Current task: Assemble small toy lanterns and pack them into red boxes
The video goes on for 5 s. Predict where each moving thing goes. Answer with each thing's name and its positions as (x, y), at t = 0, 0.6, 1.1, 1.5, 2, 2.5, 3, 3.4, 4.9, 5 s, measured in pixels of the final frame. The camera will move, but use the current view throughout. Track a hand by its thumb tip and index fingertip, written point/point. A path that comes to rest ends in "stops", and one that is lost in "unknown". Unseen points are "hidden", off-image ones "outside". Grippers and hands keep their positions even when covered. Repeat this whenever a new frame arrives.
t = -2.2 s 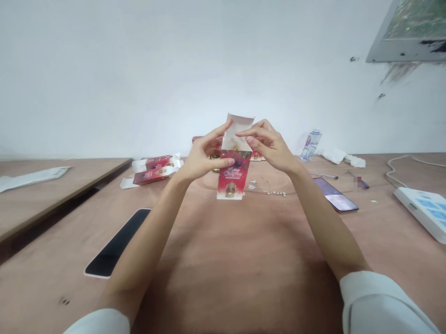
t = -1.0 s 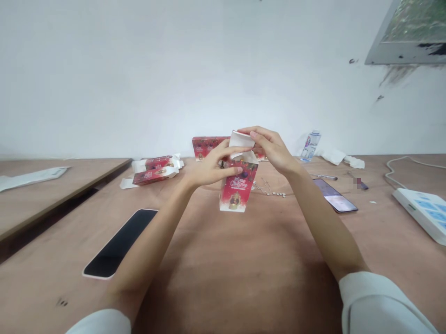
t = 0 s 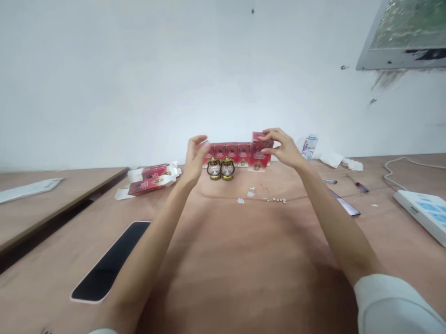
red lantern box: (261, 151) (278, 153) stops
gold and black toy lantern: (214, 169) (214, 169) (214, 169) (214, 169) (214, 169) (214, 169) (214, 169) (214, 169) (234, 210) (235, 212)
left hand: (207, 143)/(205, 139) (192, 158)/(186, 157) (208, 163)/(197, 158) unknown
right hand: (260, 152)/(260, 143) (276, 152)/(278, 145) (258, 159)/(279, 145) (260, 158)/(279, 144) (258, 158)/(279, 146) (255, 155)/(275, 144) (247, 206)/(239, 195) (247, 209)/(237, 200) (267, 208)/(268, 210) (264, 210)/(266, 212)

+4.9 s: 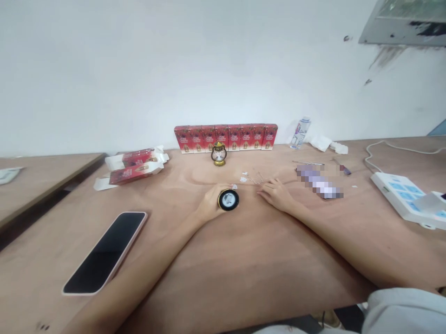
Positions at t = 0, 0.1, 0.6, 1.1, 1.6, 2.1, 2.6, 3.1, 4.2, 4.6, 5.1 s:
gold and black toy lantern: (227, 199) (229, 200) (234, 201) (235, 200) (231, 197) (235, 198) (239, 201) (233, 196) (239, 200) (235, 196) (230, 192)
silver button battery: hidden (259, 194) (241, 200) (236, 201) hidden hidden hidden hidden hidden hidden hidden
silver button battery: hidden hidden hidden hidden (264, 184) (247, 200) (244, 200) hidden hidden hidden hidden
silver button battery: hidden hidden hidden hidden hidden hidden hidden (267, 186) (241, 198) hidden hidden
left hand: (236, 206)/(233, 190) (237, 208)/(233, 192) (239, 206)/(236, 193) (240, 205)/(235, 192) (237, 202)/(232, 190) (240, 202)/(235, 190) (243, 204)/(238, 192) (239, 200)/(233, 189) (243, 204)/(238, 192) (239, 199)/(234, 188) (236, 197)/(228, 186)
right hand: (258, 193)/(260, 194) (256, 195)/(257, 197) (244, 204)/(247, 203) (257, 191)/(256, 187) (266, 184)/(263, 186) (252, 201)/(254, 198) (251, 197)/(253, 195) (269, 187)/(264, 187) (246, 203)/(241, 201) (249, 202)/(243, 189) (255, 195)/(261, 183)

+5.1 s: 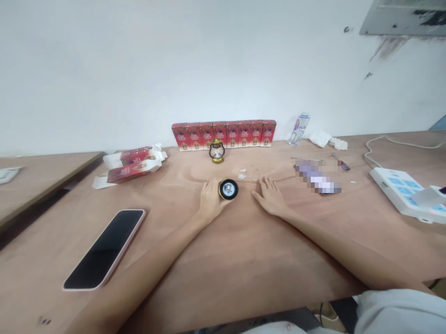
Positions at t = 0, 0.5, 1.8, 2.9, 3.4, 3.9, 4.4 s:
gold and black toy lantern: (227, 189) (212, 180) (209, 180) (215, 183) (220, 186) stops
small white battery cover: (232, 183) (232, 183) (239, 180) (238, 176) (223, 187) stops
left hand: (234, 194)/(225, 183) (220, 182)/(210, 173) (218, 181)/(211, 174) (220, 186)/(216, 176) (225, 189)/(219, 178) stops
right hand: (253, 192)/(259, 180) (236, 201)/(230, 191) (238, 178)/(236, 178) (237, 178)/(236, 181) (226, 190)/(225, 196) (224, 192)/(223, 196) (224, 193)/(224, 196)

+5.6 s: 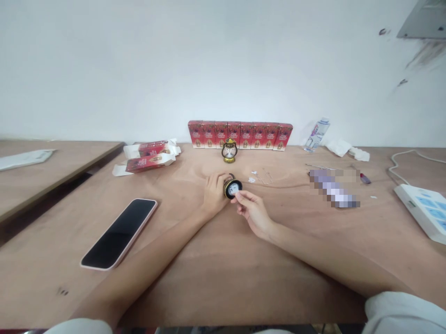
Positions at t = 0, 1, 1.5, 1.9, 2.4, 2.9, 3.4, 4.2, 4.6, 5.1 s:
left hand: (236, 187)/(230, 179) (236, 188)/(231, 179) (238, 190)/(234, 182) (238, 191)/(235, 184) (243, 196)/(235, 185) (237, 191)/(234, 183) stops
right hand: (235, 194)/(235, 196) (235, 193)/(235, 196) (237, 191)/(246, 197) (236, 192)/(243, 187) (237, 195)/(244, 187) (254, 175)/(253, 177) (260, 180)/(254, 173) (266, 176)/(261, 174) (264, 177)/(258, 173) (254, 172)/(254, 173)

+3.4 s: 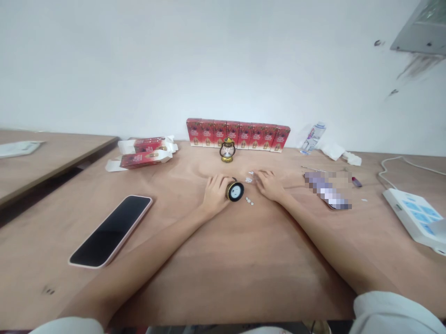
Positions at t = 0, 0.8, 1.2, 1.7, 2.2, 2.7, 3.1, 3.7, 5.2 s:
right hand: (257, 180)/(252, 173) (263, 177)/(258, 174) (260, 178)/(255, 173) (252, 173)/(251, 174) (249, 173)/(249, 173) (243, 192)/(240, 195) (240, 188)/(234, 186) stops

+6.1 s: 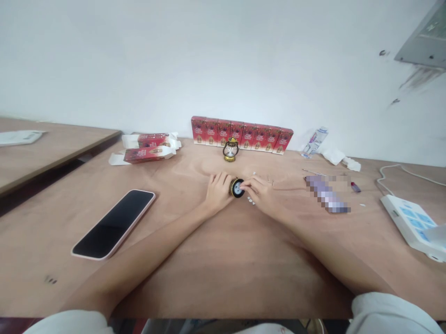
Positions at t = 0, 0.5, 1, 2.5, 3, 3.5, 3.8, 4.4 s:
gold and black toy lantern: (236, 187) (234, 187) (232, 179) (225, 167) (226, 168) (230, 171) (238, 178) (240, 179)
thin hanging string: hidden hidden hidden (264, 179) (267, 177) (270, 168) (263, 168) (262, 170)
left hand: (238, 188)/(235, 181) (240, 191)/(232, 178) (231, 176)/(223, 169) (233, 177)/(227, 174) (234, 178)/(228, 175) (235, 175)/(229, 170) (240, 181)/(238, 175) (241, 185)/(240, 175)
right hand: (243, 186)/(241, 190) (243, 190)/(248, 183) (248, 181)/(250, 177) (269, 183)/(267, 183) (271, 180)/(270, 179) (276, 156)/(276, 158) (269, 158)/(269, 159) (262, 161)/(265, 166)

